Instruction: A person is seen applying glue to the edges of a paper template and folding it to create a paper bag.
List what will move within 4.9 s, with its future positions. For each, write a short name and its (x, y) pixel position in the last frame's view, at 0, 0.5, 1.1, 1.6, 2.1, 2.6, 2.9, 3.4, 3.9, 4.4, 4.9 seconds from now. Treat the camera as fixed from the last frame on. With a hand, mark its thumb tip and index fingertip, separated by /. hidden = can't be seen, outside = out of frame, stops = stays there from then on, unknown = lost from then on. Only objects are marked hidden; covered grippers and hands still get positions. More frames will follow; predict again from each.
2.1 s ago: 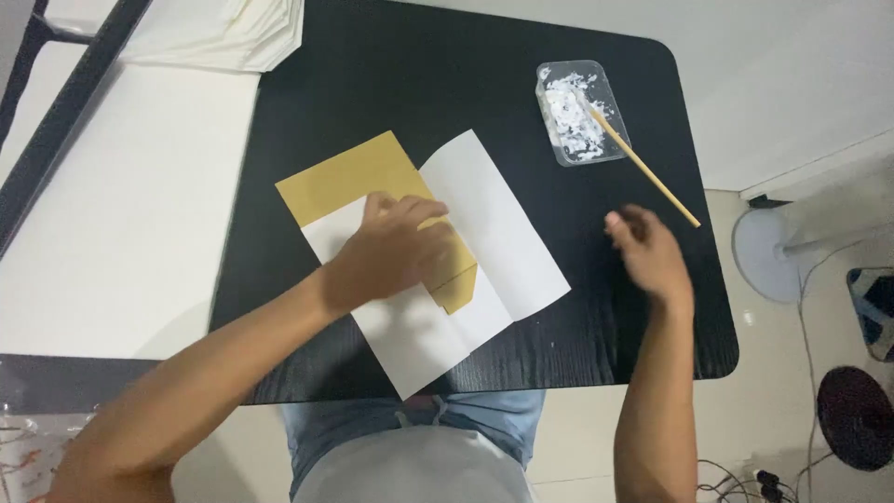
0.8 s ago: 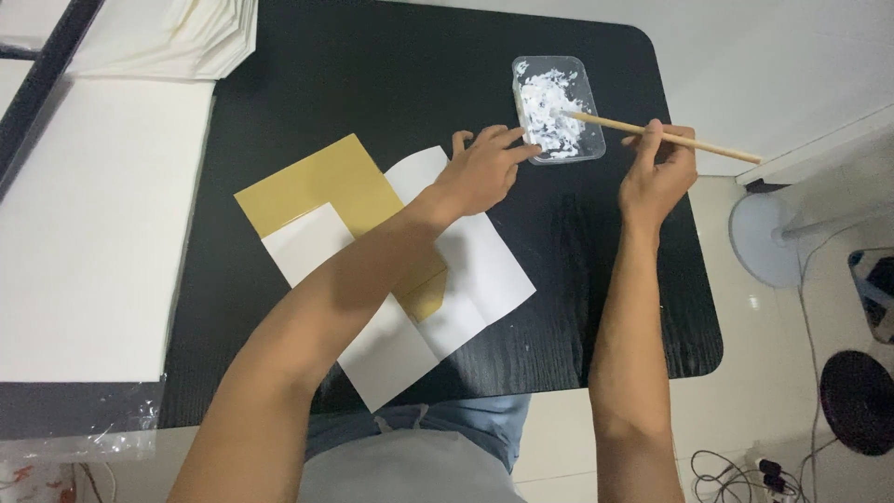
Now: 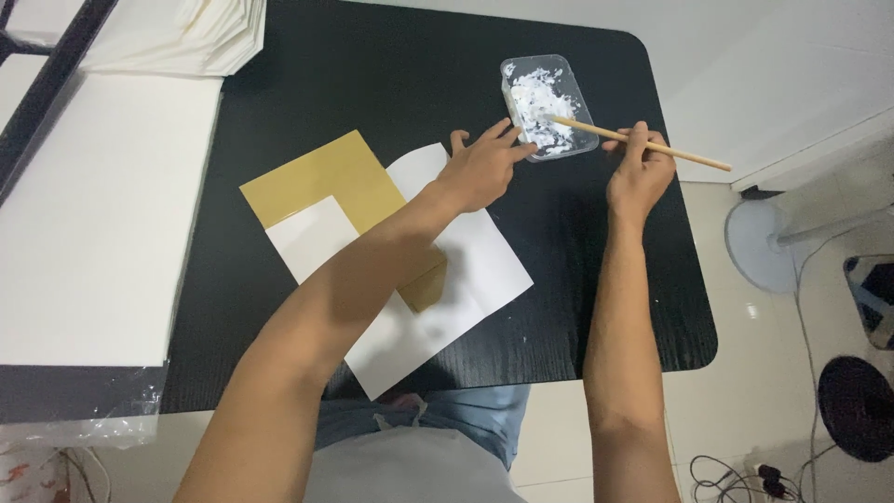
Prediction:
long wooden glue brush: (633, 141) (648, 139) (643, 128) (627, 133) (613, 133) (618, 139) (630, 138) (636, 136) (615, 139) (655, 138) (664, 138)
left hand: (509, 162)/(533, 148) (506, 167)/(534, 147) (455, 195)/(462, 190) (455, 208)/(458, 202) stops
right hand: (644, 121)/(617, 134) (662, 123)/(636, 129) (658, 124)/(646, 123) (622, 131)/(621, 123) (611, 132)/(609, 126) (620, 129)/(607, 127) (645, 120)/(622, 126) (636, 124)/(626, 126) (607, 128)/(603, 135) (663, 121)/(645, 127) (685, 126)/(664, 134)

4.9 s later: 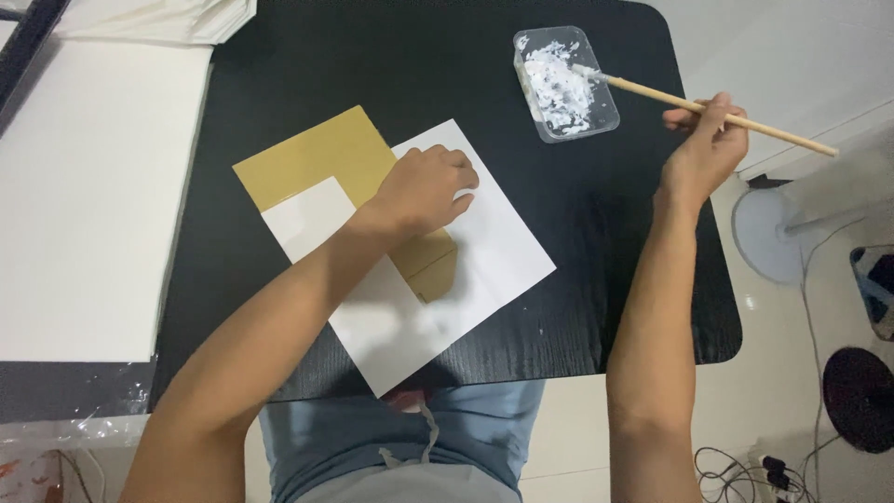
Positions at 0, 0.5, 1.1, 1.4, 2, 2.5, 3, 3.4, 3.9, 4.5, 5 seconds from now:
long wooden glue brush: (704, 110) (690, 111) (679, 109) (692, 110) (672, 113) (681, 112) (745, 154) (730, 301) (717, 325) (711, 334) (708, 337)
left hand: (470, 194)/(471, 187) (529, 120)/(523, 144) (531, 109)/(528, 125) (528, 107)/(525, 117) (530, 107)/(525, 115) (522, 106)/(524, 115) (475, 243)/(486, 253) (487, 264)/(508, 264) (481, 275)/(510, 266) (472, 269)/(507, 269) (471, 272)/(509, 268)
right hand: (728, 97)/(701, 107) (701, 93)/(679, 100) (684, 94)/(667, 106) (698, 94)/(679, 106) (693, 102)/(671, 114) (710, 119)/(700, 117) (782, 154)/(757, 166) (743, 297)/(739, 297) (709, 314)/(704, 314) (698, 323)/(699, 319) (686, 327)/(687, 323)

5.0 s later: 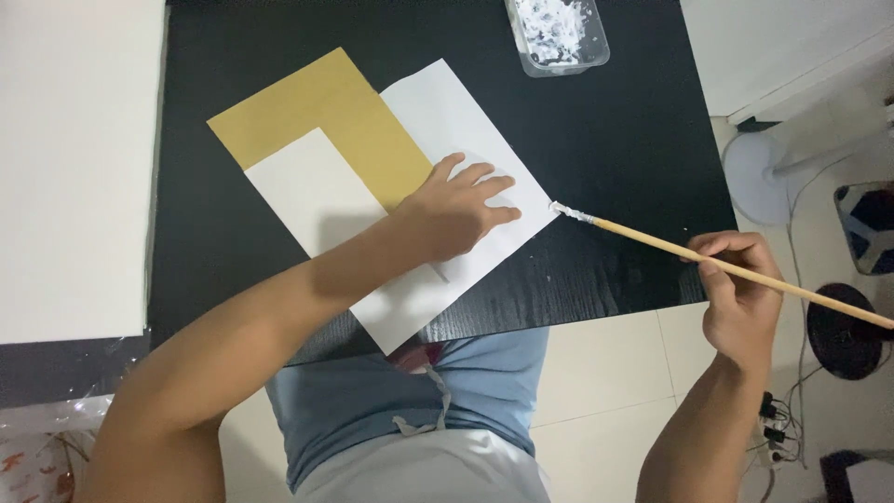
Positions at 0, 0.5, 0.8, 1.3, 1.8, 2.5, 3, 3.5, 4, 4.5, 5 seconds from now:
long wooden glue brush: (725, 265) (699, 251) (692, 243) (680, 232) (662, 208) (633, 170) (595, 90) (565, 81) (557, 86) (568, 102) (591, 123)
left hand: (476, 220)/(515, 214) (478, 218)/(514, 213) (468, 218)/(511, 214) (446, 204)/(480, 183) (423, 159)/(458, 173) (418, 147)/(452, 161) (396, 126)/(439, 121) (411, 125)/(435, 121) (408, 124)/(434, 121) (392, 124)/(440, 121) (385, 124)/(440, 122)
right hand: (702, 257)/(703, 253) (683, 249)/(683, 240) (674, 237)/(673, 232) (667, 229)/(664, 221) (644, 199)/(646, 198) (616, 162)/(607, 158) (573, 80)/(564, 77) (546, 69)/(534, 74) (538, 73)/(526, 73) (544, 91)/(539, 91) (565, 113)/(555, 113)

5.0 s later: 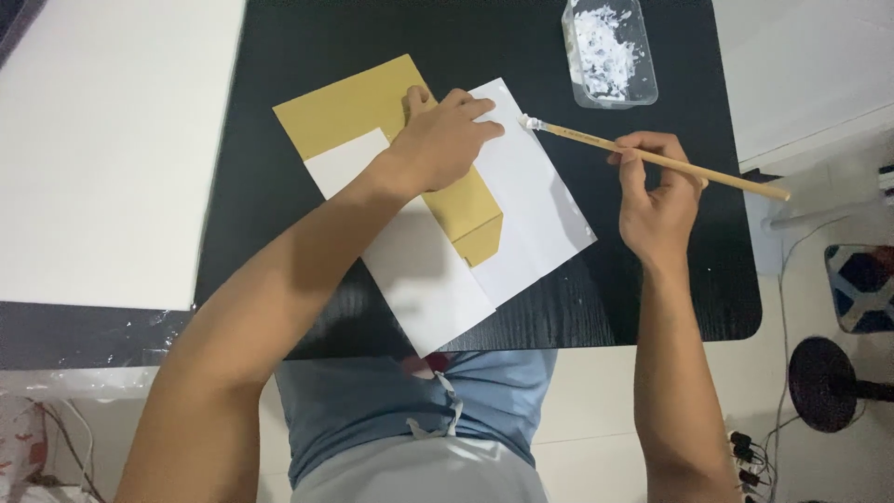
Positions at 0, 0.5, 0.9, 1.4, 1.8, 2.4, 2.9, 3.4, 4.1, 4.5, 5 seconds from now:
long wooden glue brush: (655, 158) (684, 188) (650, 177) (631, 179) (628, 183) (645, 213) (676, 241) (750, 249) (771, 80) (766, 80) (759, 76)
left hand: (444, 131)/(494, 136) (448, 132)/(498, 133) (438, 133)/(493, 139) (442, 131)/(495, 137) (446, 133)/(496, 137) (437, 134)/(494, 138) (449, 131)/(497, 135) (449, 132)/(496, 135) (469, 129)/(498, 138) stops
right hand: (630, 145)/(619, 144) (660, 174)/(647, 176) (636, 166)/(627, 158) (618, 172)/(610, 160) (614, 175)/(605, 165) (629, 204)/(622, 194) (650, 228)/(642, 225) (735, 234)/(720, 234) (754, 67)/(745, 69) (746, 70)/(733, 76) (726, 69)/(714, 73)

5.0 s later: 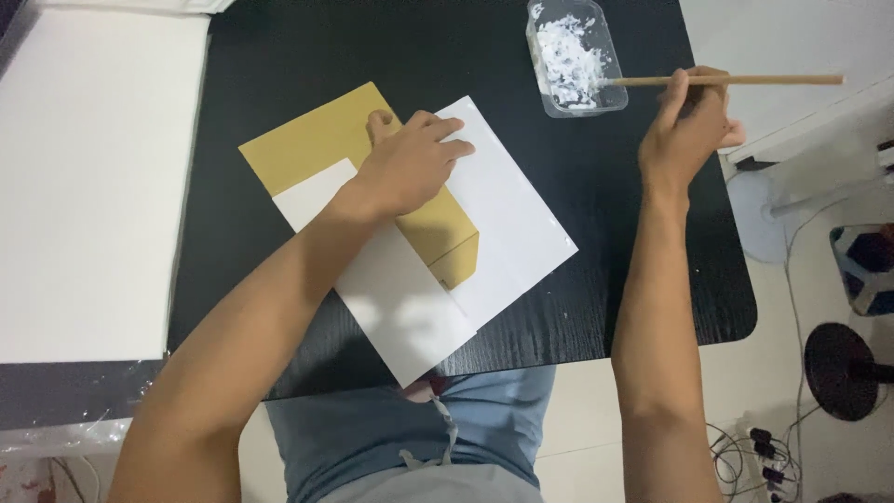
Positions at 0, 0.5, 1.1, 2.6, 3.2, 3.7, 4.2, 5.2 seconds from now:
long wooden glue brush: (718, 80) (712, 99) (698, 94) (713, 126) (722, 217) (722, 222) (723, 241) (732, 238)
left hand: (442, 153)/(468, 154) (444, 150)/(469, 155) (444, 150)/(468, 157) (444, 151)/(466, 158) (445, 153)/(472, 153) (444, 153)/(470, 155) (447, 154)/(471, 155) (484, 232)/(525, 239)
right hand: (684, 75)/(675, 79) (698, 79)/(691, 109) (686, 74)/(676, 105) (736, 125)/(730, 138) (688, 205)/(679, 206) (674, 211)/(665, 209) (684, 228)/(672, 228) (693, 230)/(686, 231)

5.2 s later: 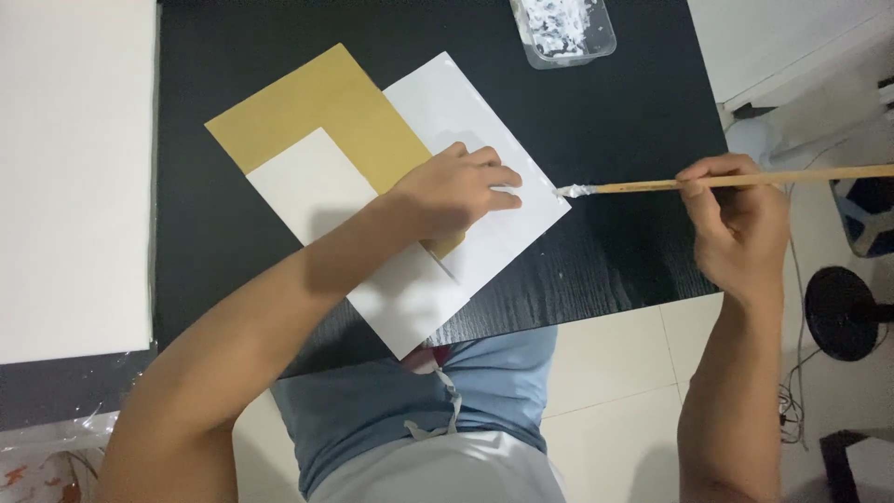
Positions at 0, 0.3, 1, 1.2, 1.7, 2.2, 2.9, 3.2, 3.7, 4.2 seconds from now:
left hand: (472, 198)/(514, 201) (474, 201)/(514, 203) (464, 198)/(520, 207) (457, 218)/(528, 210) (471, 211)/(530, 208) (490, 202)/(532, 208) (487, 205)/(531, 209) (476, 214)/(530, 210) (474, 220)/(531, 210) (489, 199)/(531, 208)
right hand: (688, 175)/(680, 178) (683, 182)/(672, 185) (735, 162)/(728, 159) (712, 171)/(701, 171) (673, 191)/(665, 188) (671, 186)/(662, 185) (685, 177)/(678, 173) (667, 179)/(655, 182) (672, 185)/(666, 184) (676, 177)/(668, 181)

